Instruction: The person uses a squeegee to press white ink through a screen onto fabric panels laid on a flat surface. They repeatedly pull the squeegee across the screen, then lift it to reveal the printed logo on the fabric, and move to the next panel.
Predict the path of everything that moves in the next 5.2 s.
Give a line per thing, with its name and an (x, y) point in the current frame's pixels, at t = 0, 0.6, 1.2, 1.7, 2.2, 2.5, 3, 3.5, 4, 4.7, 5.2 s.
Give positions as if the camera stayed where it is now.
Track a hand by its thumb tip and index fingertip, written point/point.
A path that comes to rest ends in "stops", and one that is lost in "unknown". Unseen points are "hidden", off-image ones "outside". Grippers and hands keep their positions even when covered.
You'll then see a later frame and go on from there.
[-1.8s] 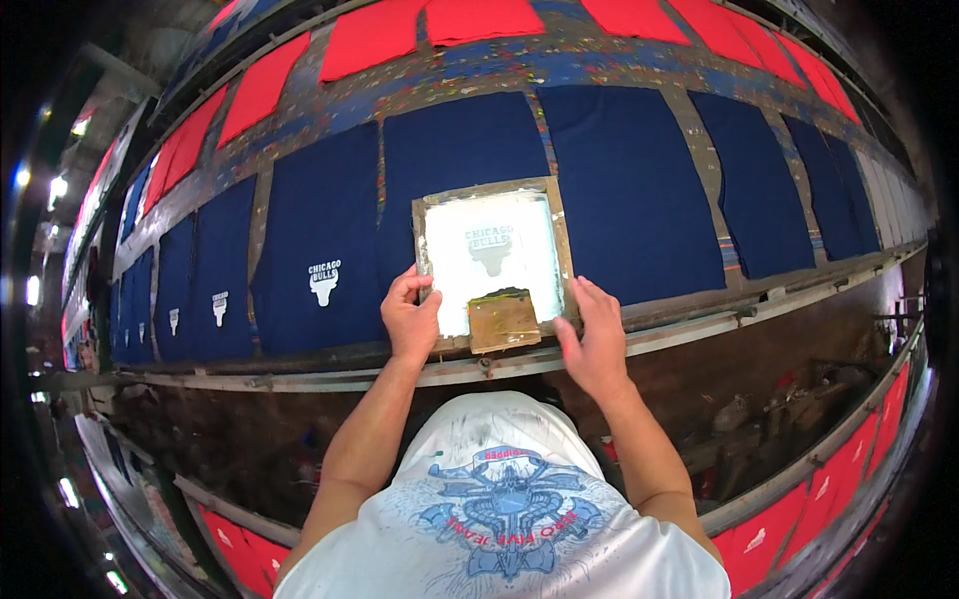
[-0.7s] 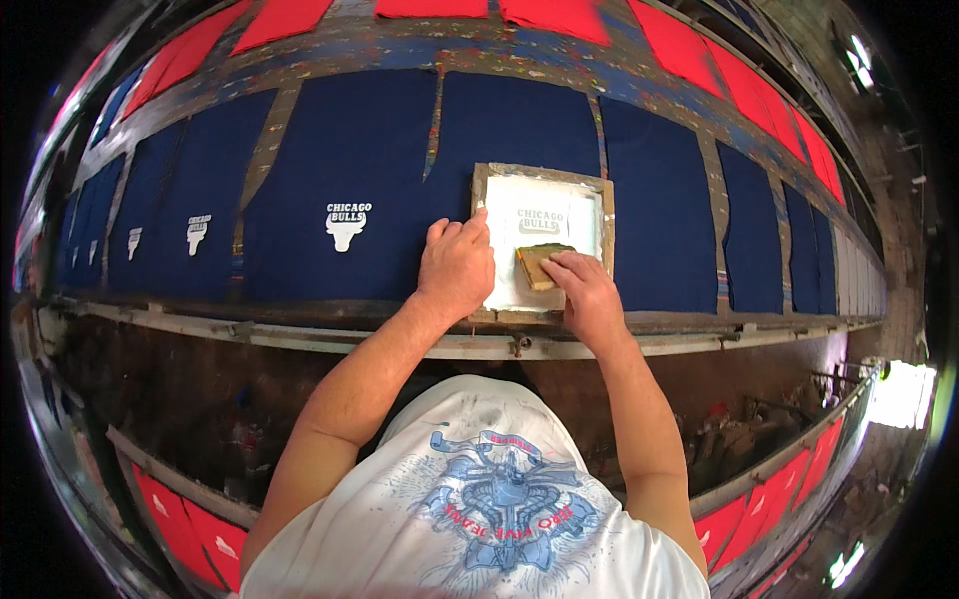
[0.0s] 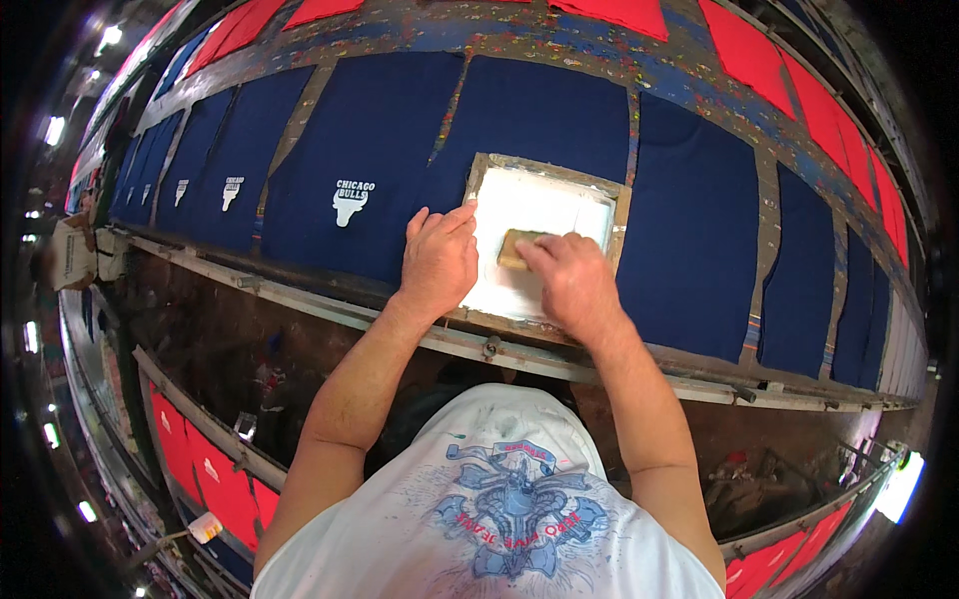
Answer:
wooden printing screen: (539, 247) (537, 246) (539, 249) (549, 250) (538, 232) (618, 245) (686, 283) (691, 286) (688, 286) (702, 292) (701, 290)
wooden squeegee: (527, 250) (506, 307) (544, 320) (544, 320) (544, 320) (544, 320) (544, 320) (544, 320) (640, 327) (676, 335) (683, 257)
left hand: (470, 243)/(473, 224) (466, 244)/(468, 221) (471, 257)/(474, 224) (471, 264)/(471, 255) (461, 245)/(453, 231) (539, 253)/(537, 238) (616, 288)/(617, 275) (615, 288)/(615, 277) (629, 289)/(640, 253) (656, 289)/(661, 264) (649, 289)/(655, 264)
right hand: (544, 270)/(527, 246) (518, 351)/(514, 312) (536, 144)/(553, 160) (533, 123)/(562, 152) (640, 266)/(655, 230) (666, 340)/(680, 308) (733, 352)/(729, 332) (740, 353)/(732, 331) (702, 368)/(700, 344) (705, 368)/(700, 340) (720, 280)/(708, 256)

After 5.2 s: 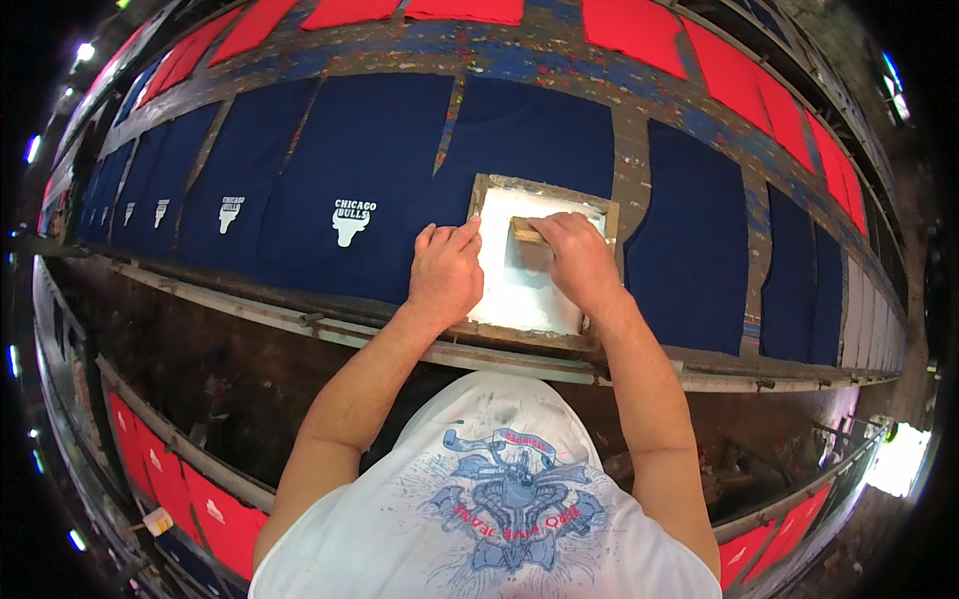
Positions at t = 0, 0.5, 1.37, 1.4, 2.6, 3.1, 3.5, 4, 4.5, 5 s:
wooden squeegee: (538, 232) (513, 271) (515, 319) (515, 320) (531, 322) stops
left hand: (474, 264)/(478, 238) (463, 265)/(470, 240) (465, 261)/(466, 235) (466, 261)/(467, 235) (680, 277)/(684, 238) (676, 175)/(668, 140) (677, 230)/(664, 182) (521, 265)/(517, 262) (469, 267)/(465, 230) (467, 264)/(450, 227)
right hand: (558, 246)/(537, 222) (538, 290)/(522, 264) (533, 365)/(534, 333) (541, 366)/(543, 335) (691, 207)/(696, 178) (692, 183)/(698, 154) (691, 175)/(700, 147) (645, 185)/(643, 158) (536, 155)/(544, 169) (635, 141)/(621, 129)

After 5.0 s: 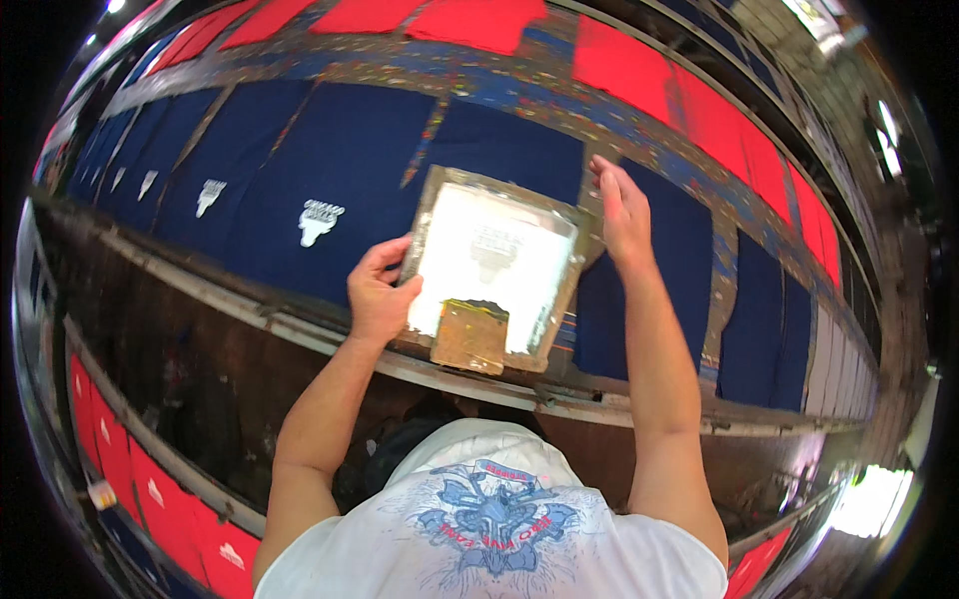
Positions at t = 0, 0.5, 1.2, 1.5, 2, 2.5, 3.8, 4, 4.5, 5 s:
wooden printing screen: (491, 267) (609, 295) (651, 330) (651, 331) (653, 335) (660, 335) (653, 335) stops
wooden squeegee: (470, 335) (470, 335) (470, 335) (470, 335) (639, 380) (690, 342) (679, 384) (681, 368) (678, 333) (667, 383)
left hand: (420, 277)/(409, 240) (537, 296)/(538, 268) (585, 332)/(589, 315) (589, 332)/(592, 314) (606, 334)/(615, 303) (605, 334)/(620, 311) stops
right hand: (599, 173)/(588, 161) (645, 374)/(653, 346) (675, 399)/(683, 374) (675, 397)/(681, 373) (654, 411)/(668, 388) (693, 353)/(691, 336) (678, 394)/(672, 383) (690, 369)/(677, 357) (681, 341)/(669, 324) (662, 397)/(657, 379)

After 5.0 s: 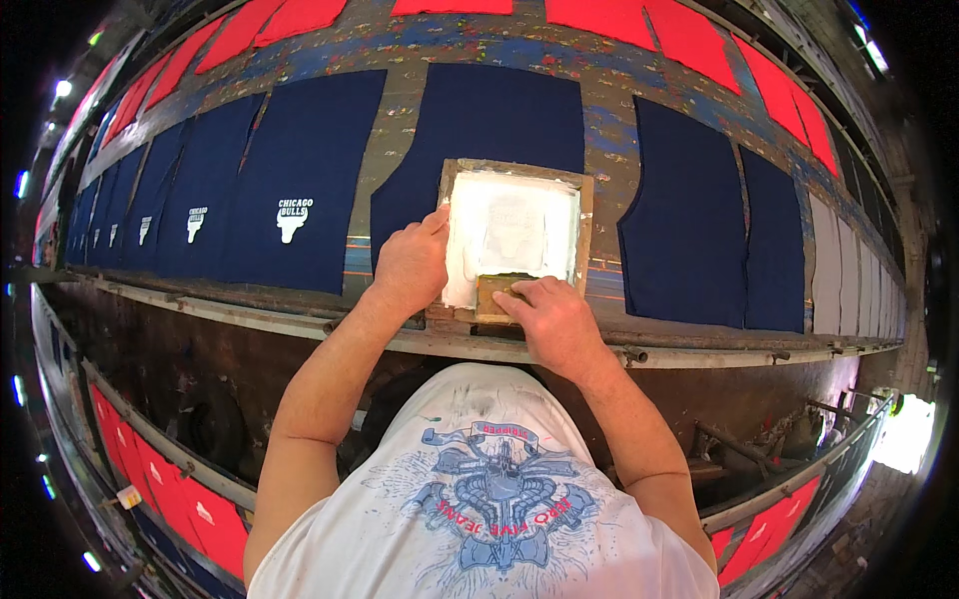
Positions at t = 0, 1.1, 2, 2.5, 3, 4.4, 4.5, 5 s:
left hand: (434, 252)/(443, 226) (435, 247)/(439, 222) (685, 355)/(698, 297) (680, 267)/(688, 227) (673, 193)/(672, 155) (574, 258)/(565, 263) (498, 243)/(489, 247) (447, 248)/(440, 217)
right hand: (525, 320)/(505, 296) (590, 357)/(589, 340) (705, 308)/(710, 286) (696, 252)/(697, 218) (689, 178)/(690, 146) (662, 180)/(656, 149) (646, 182)/(638, 153) (504, 140)/(510, 144)

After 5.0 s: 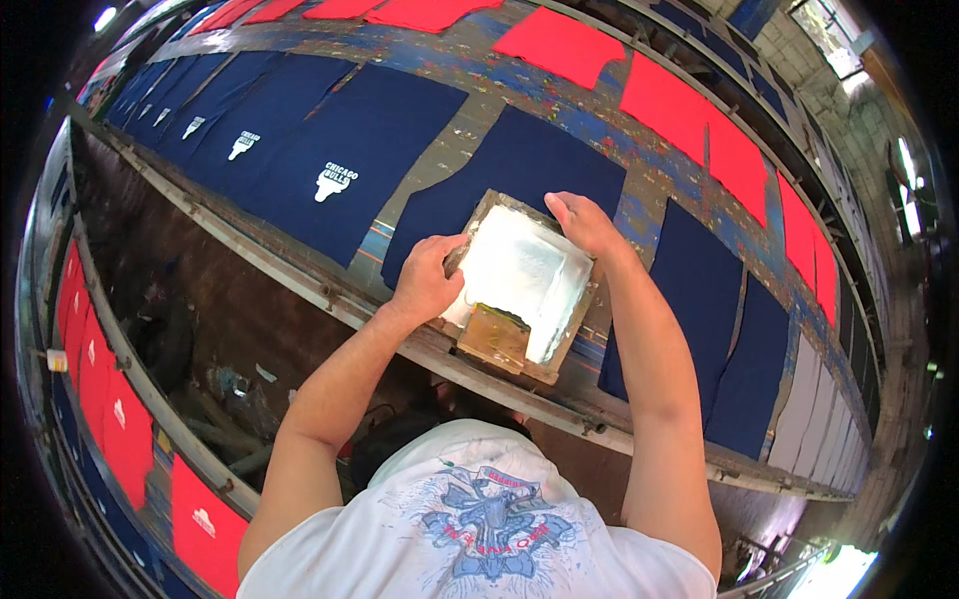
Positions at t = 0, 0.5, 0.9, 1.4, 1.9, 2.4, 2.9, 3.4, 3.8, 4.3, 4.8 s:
wooden printing screen: (518, 285) (529, 283) (506, 246) (661, 333) (663, 364) (658, 364) (664, 369) (675, 366) (675, 367) (668, 368) (667, 368)
wooden squeegee: (494, 338) (494, 338) (494, 338) (494, 338) (494, 338) (494, 338) (643, 411) (681, 416) (683, 394) (702, 343) (677, 404)
left hand: (457, 269)/(463, 240) (457, 277)/(460, 259) (430, 243)/(424, 222) (595, 337)/(613, 320) (612, 371)/(625, 360) (606, 368)/(615, 360) (627, 371)/(642, 341) (637, 366)/(639, 345) stops
right hand: (545, 195)/(547, 202) (552, 177)/(556, 206) (622, 303)/(615, 284) (689, 405)/(702, 378) (685, 423)/(695, 402) (683, 424)/(693, 404) (666, 444)/(675, 423) (690, 429)/(687, 410) (684, 411)/(684, 390) (709, 352)/(705, 334) (679, 419)/(675, 401)

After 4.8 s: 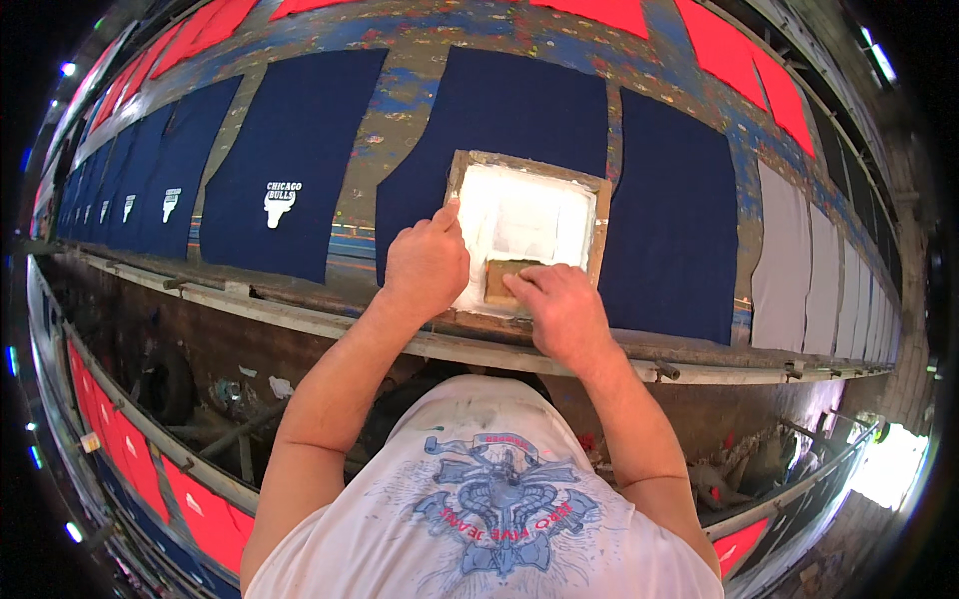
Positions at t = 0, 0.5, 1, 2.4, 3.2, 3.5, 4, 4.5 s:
wooden printing screen: (523, 240) (511, 247) (496, 239) (509, 244) stops
wooden squeegee: (512, 283) (505, 312) (513, 313) stops
navy fabric panel: (673, 220) (673, 220) (673, 220) (655, 218) stops
left hand: (455, 250)/(451, 227) (440, 250)/(446, 224) (437, 245)/(436, 218) (620, 336)/(624, 323) (604, 330)/(610, 311) (668, 340)/(672, 292) (673, 204)/(672, 163) (658, 152)/(644, 111)
right hand: (533, 303)/(513, 279) (541, 343)/(538, 304) (587, 326)/(589, 304) (702, 317)/(706, 322) (720, 310)/(718, 307) (727, 295)/(729, 287) (675, 199)/(684, 165) (677, 151)/(696, 131)

